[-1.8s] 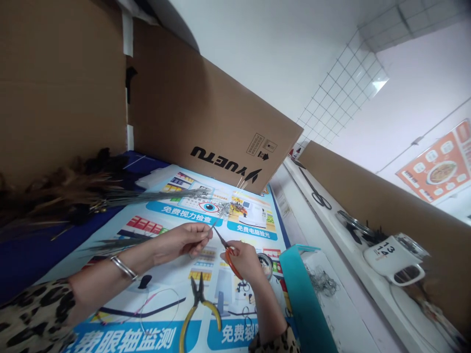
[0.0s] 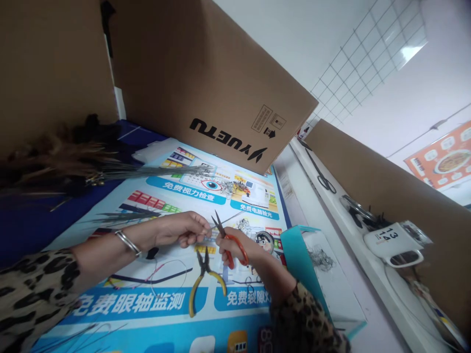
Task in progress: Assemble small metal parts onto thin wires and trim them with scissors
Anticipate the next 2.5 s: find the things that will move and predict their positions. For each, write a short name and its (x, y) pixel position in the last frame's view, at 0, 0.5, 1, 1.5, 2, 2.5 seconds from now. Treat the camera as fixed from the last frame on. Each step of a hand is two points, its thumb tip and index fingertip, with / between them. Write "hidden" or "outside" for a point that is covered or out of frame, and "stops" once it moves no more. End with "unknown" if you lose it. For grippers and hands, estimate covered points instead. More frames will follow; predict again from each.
small bunch of thin wires: (212, 229) (207, 238) stops
left hand: (208, 235)/(210, 237) (204, 243)/(208, 243) stops
right hand: (213, 244)/(219, 246) (218, 255)/(219, 251) (215, 255)/(215, 251) (211, 253)/(220, 256) (211, 253)/(222, 253) (207, 252)/(220, 253)

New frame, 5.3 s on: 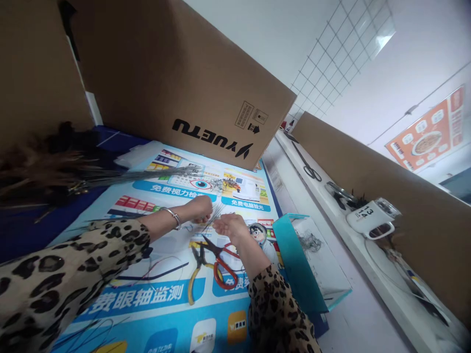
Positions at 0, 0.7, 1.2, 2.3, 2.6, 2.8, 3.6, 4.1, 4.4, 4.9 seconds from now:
small bunch of thin wires: hidden (219, 209) (219, 210) (213, 212) (214, 211) (214, 211) (212, 208) (195, 201) (196, 204) (198, 206)
right hand: (219, 218)/(222, 217) (228, 206)/(229, 203) (228, 205)/(229, 205) (217, 213)/(227, 207) (217, 213)/(227, 207) (216, 214)/(226, 206) (218, 209)/(222, 203) (210, 195)/(207, 193) (200, 205)/(198, 204) (201, 204)/(198, 204)

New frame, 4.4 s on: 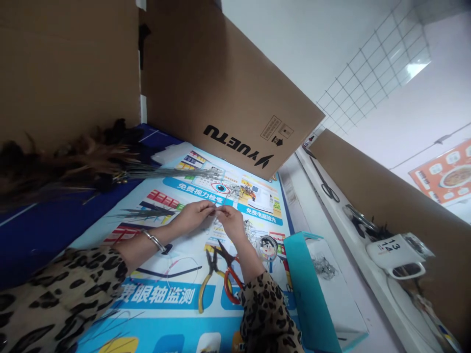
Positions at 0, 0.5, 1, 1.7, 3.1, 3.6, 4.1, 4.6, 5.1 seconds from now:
left hand: (214, 208)/(215, 213) (216, 212)/(213, 220) (216, 216)/(212, 222) (216, 217)/(216, 220) (215, 213)/(213, 216) (217, 214)/(215, 216) (217, 215)/(217, 218) (217, 219)/(218, 219) (216, 214)/(216, 218)
right hand: (219, 210)/(217, 210) (220, 209)/(217, 209) (218, 212)/(216, 215) (247, 212)/(246, 214) (249, 214)/(244, 212) (241, 207)/(239, 213) (239, 205)/(235, 209) (231, 202)/(226, 205) (226, 201)/(230, 188)

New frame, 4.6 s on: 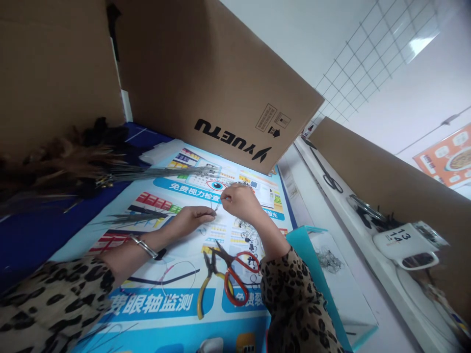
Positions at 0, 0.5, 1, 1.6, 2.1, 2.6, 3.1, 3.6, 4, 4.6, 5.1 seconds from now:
right hand: (227, 200)/(222, 203) (221, 199)/(225, 185) (208, 213)/(210, 211) (212, 211)/(213, 213) (210, 210)/(211, 212) (208, 212)/(208, 212) (208, 210)/(210, 214) (210, 209)/(210, 212) (213, 208)/(214, 212) (211, 209)/(212, 212) (224, 214)/(225, 211)

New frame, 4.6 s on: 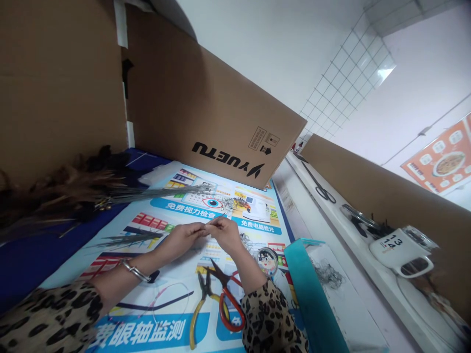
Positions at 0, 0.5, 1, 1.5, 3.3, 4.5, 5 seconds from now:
red-handled scissors: (227, 289) (227, 289) (227, 289) (241, 280) hidden (225, 262) (225, 263)
small bunch of thin wires: (209, 225) (209, 224) (211, 223) (221, 225) (224, 248) (208, 251) (207, 252)
left hand: (207, 231)/(209, 236) (207, 231)/(209, 234) (214, 232)/(213, 237) (216, 241)/(218, 239) (211, 269)/(221, 265) (206, 257)/(207, 257) (205, 258)/(207, 258)
right hand: (206, 226)/(206, 229) (219, 230)/(220, 227) (234, 305)/(233, 281) (231, 290)/(230, 271) unknown

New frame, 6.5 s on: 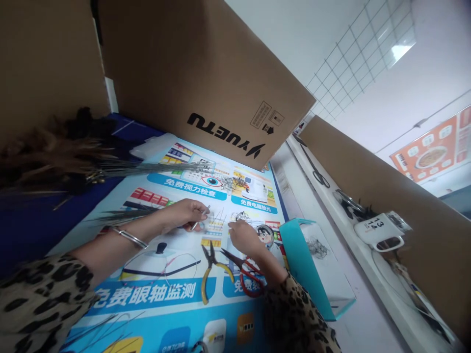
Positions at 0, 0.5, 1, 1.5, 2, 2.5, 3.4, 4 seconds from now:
small bunch of thin wires: (208, 209) (209, 207) (195, 184) (191, 182) (193, 186) (200, 191) (206, 202) (208, 203)
left hand: (211, 218)/(209, 216) (213, 211)/(212, 209) (203, 191)/(201, 188) (200, 188)/(198, 184) (201, 188)/(198, 184) (206, 196)/(203, 191) (209, 205)/(208, 203) (210, 208)/(211, 208)
right hand: (232, 230)/(229, 230) (225, 220)/(222, 220) (215, 219)/(216, 217) (214, 218)/(213, 214) (220, 211)/(222, 207) (213, 211)/(213, 209) (212, 215)/(210, 214) (214, 215)/(211, 214)

